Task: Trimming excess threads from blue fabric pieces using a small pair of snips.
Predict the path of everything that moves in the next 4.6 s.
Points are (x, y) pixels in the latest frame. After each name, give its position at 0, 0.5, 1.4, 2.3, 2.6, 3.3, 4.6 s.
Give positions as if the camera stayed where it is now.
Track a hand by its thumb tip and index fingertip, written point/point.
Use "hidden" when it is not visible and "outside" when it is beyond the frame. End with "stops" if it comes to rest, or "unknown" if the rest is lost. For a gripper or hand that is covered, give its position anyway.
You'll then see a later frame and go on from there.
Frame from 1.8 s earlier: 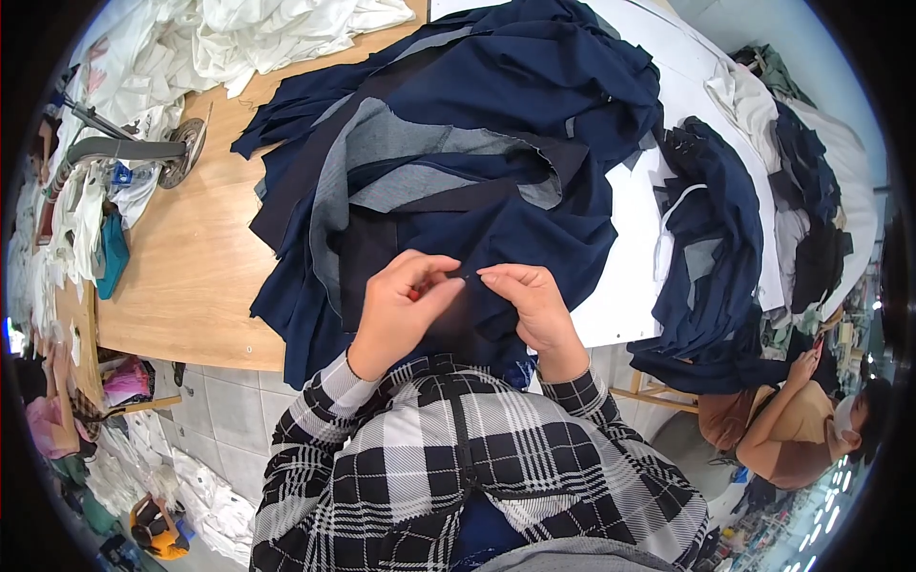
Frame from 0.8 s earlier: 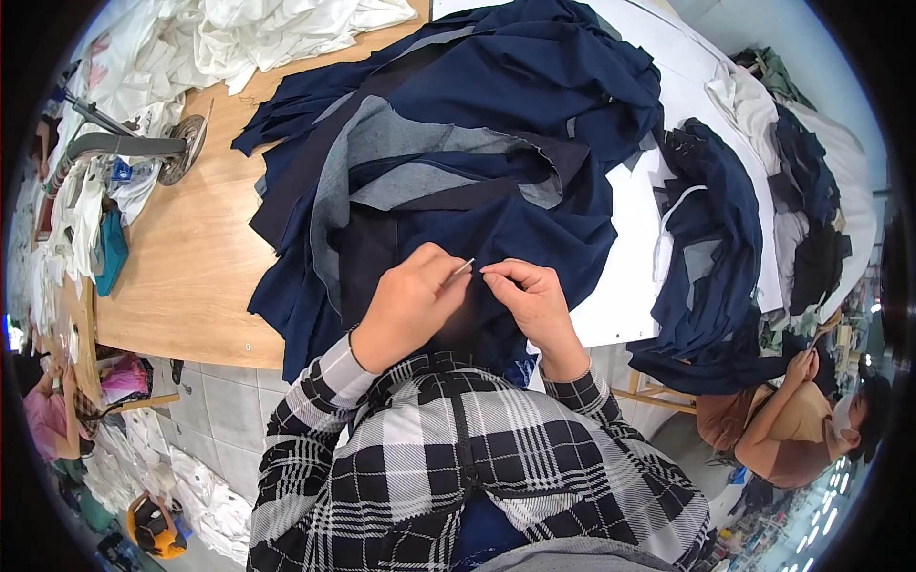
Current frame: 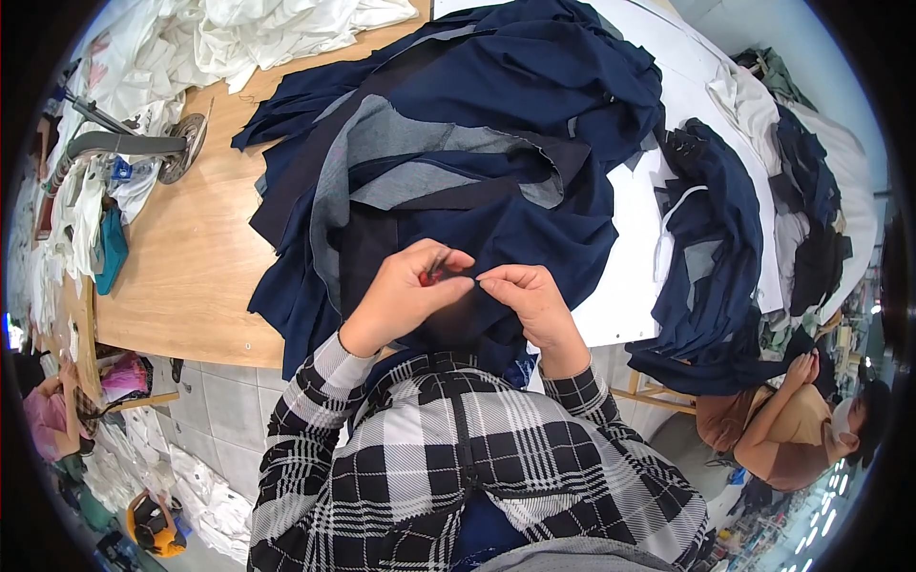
small metal thread snips: (434, 267) (451, 265) (444, 269) (457, 277) stops
left hand: (464, 276)/(460, 272) (467, 276)/(466, 268) (470, 279)/(469, 277) (466, 299)/(456, 264) (472, 297)/(456, 264) (470, 292)/(456, 262) (484, 281)/(473, 270)
right hand: (485, 284)/(476, 280) (489, 278)/(480, 277) (487, 285)/(480, 280) (503, 263)/(491, 258) stops

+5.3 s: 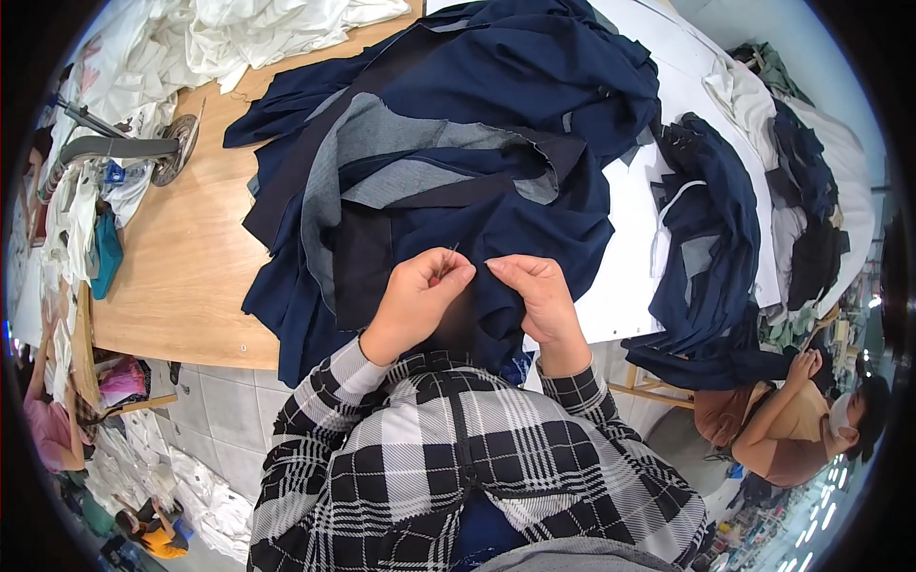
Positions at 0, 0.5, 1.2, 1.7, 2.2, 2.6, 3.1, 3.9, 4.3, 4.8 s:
small metal thread snips: (444, 265) (429, 259) (454, 284) (465, 280) (468, 277) (455, 274) (468, 280) (429, 263) (415, 260) (434, 269)
left hand: (472, 270)/(468, 271) (457, 264)/(456, 273) (468, 297)/(461, 273) (476, 291)/(468, 273) (477, 288)/(470, 271) (468, 283)/(462, 268) (476, 292)/(468, 275) (459, 263)/(456, 265) (450, 270)/(445, 244) (477, 286)/(468, 276)
right hand: (497, 265)/(486, 261) (492, 268)/(482, 264) (497, 256)/(486, 255) (498, 259)/(486, 258) (497, 259)/(486, 258) (498, 260)/(487, 258) (497, 261)/(484, 261) (485, 282)/(478, 269) stops

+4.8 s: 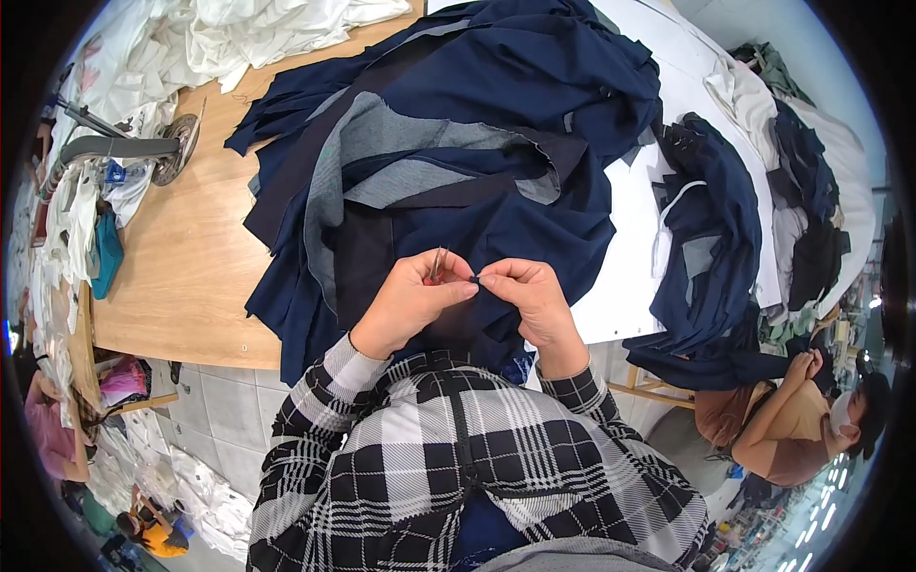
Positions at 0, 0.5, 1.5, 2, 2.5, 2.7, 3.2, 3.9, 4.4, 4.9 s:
small metal thread snips: (435, 269) (428, 265) (448, 298) (457, 309) (451, 308) (454, 310) (449, 307) (449, 307) (451, 308) (462, 287)
left hand: (478, 286)/(470, 276) (464, 280)/(463, 269) (463, 289)/(464, 291) (472, 293)/(475, 297) (465, 282)/(467, 293) (470, 291)/(473, 297) (467, 284)/(471, 292) (467, 283)/(474, 289) (467, 285)/(475, 291) (466, 292)/(465, 278)

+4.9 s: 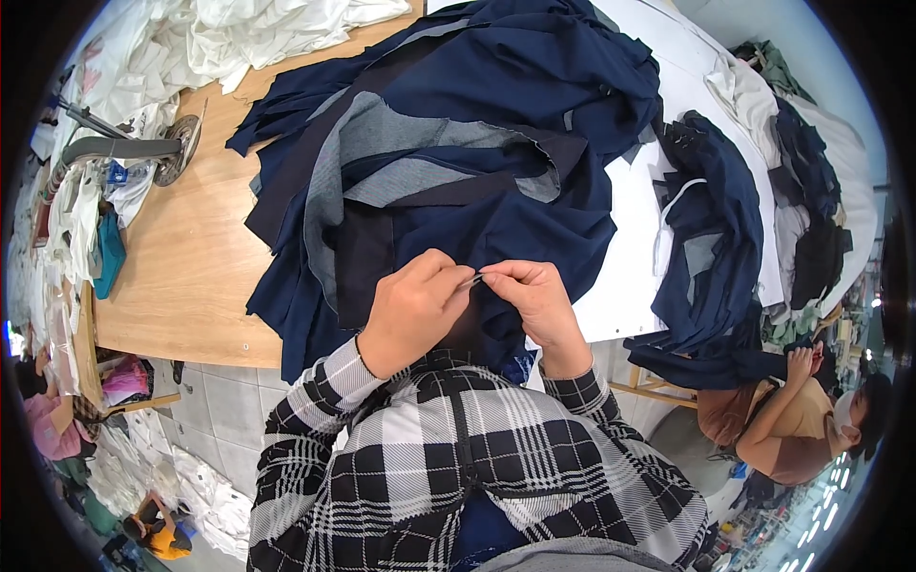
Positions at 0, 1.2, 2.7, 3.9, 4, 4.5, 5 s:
small metal thread snips: (461, 285) (462, 275) (444, 262) (447, 274) (453, 276) (450, 274) (458, 278)
navy blue fabric piece: (485, 299) (472, 306) (487, 279) (495, 289) stops
left hand: (465, 290)/(463, 276) (457, 275)/(456, 267) (479, 268)/(479, 265) (480, 277)/(470, 269) (485, 287)/(475, 278) (481, 287)/(477, 288) (476, 280)/(477, 265)
right hand: (488, 279)/(479, 271) (479, 296)/(481, 287) (504, 268)/(507, 250) (512, 292)/(525, 246) (513, 290)/(527, 245) (514, 285)/(527, 239) (517, 279)/(532, 233)

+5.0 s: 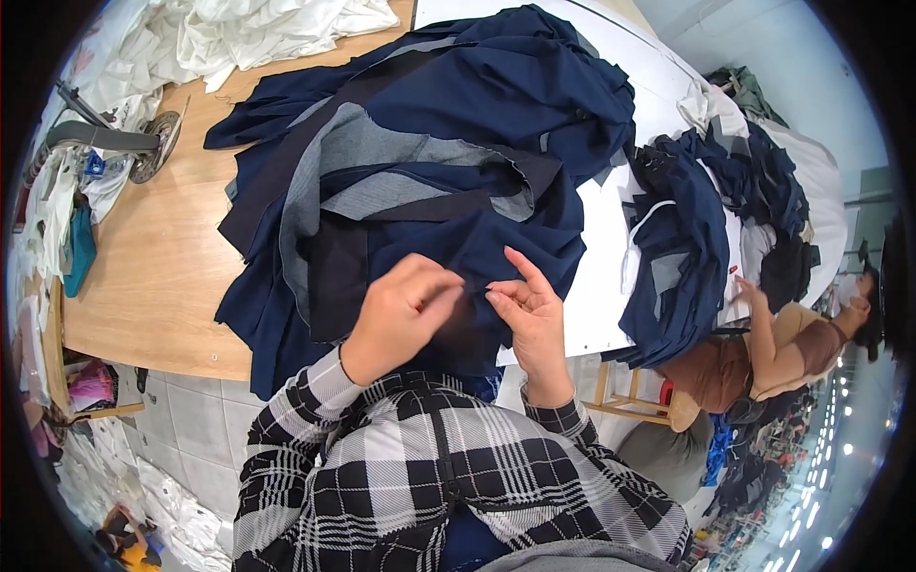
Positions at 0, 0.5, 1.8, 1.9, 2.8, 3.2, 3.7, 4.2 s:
small metal thread snips: (437, 293) (488, 309) (456, 279) (456, 279) (460, 319) (460, 319) (467, 296) (471, 295)
navy blue fabric piece: (475, 305) (483, 328) (482, 314) (482, 314) (488, 320) stops
left hand: (454, 295)/(456, 280) (469, 310)/(470, 301) (474, 291)/(473, 289) (474, 291)/(473, 288) (482, 305)/(479, 313) (483, 301)/(479, 312) (477, 304)/(470, 297) (479, 307)/(482, 289)

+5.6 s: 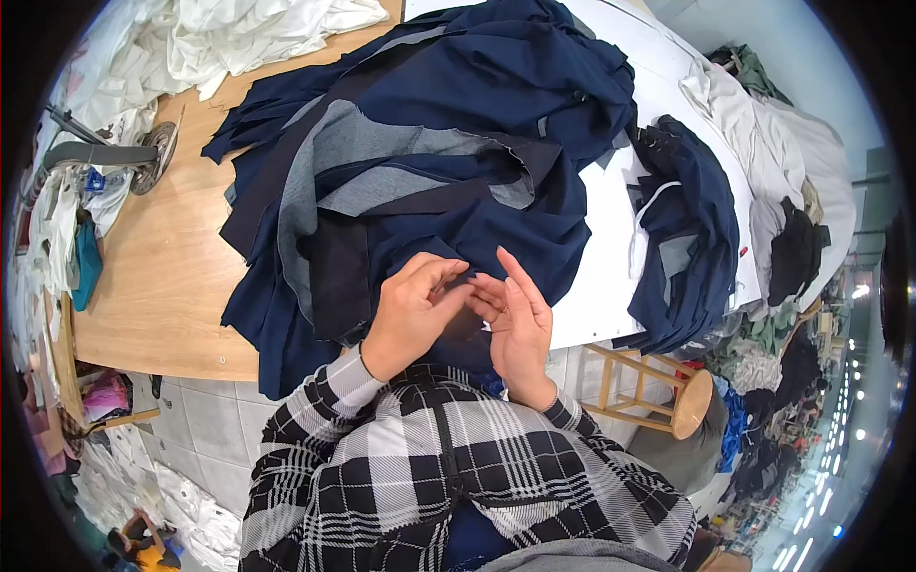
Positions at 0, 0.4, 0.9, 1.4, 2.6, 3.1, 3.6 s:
small metal thread snips: (444, 286) (415, 275) (424, 286) (432, 279) (433, 274) stops
left hand: (465, 289)/(460, 264) (446, 278)/(451, 277) (457, 292)/(457, 287) (461, 279)/(459, 290) (460, 275)/(458, 284) (454, 285)/(451, 287) (458, 293)/(454, 293)
right hand: (501, 283)/(500, 249) (474, 296)/(470, 279) (472, 299)/(467, 292) (470, 302)/(466, 295) (472, 298)/(468, 293) (473, 300)/(469, 291) (471, 278)/(466, 276)

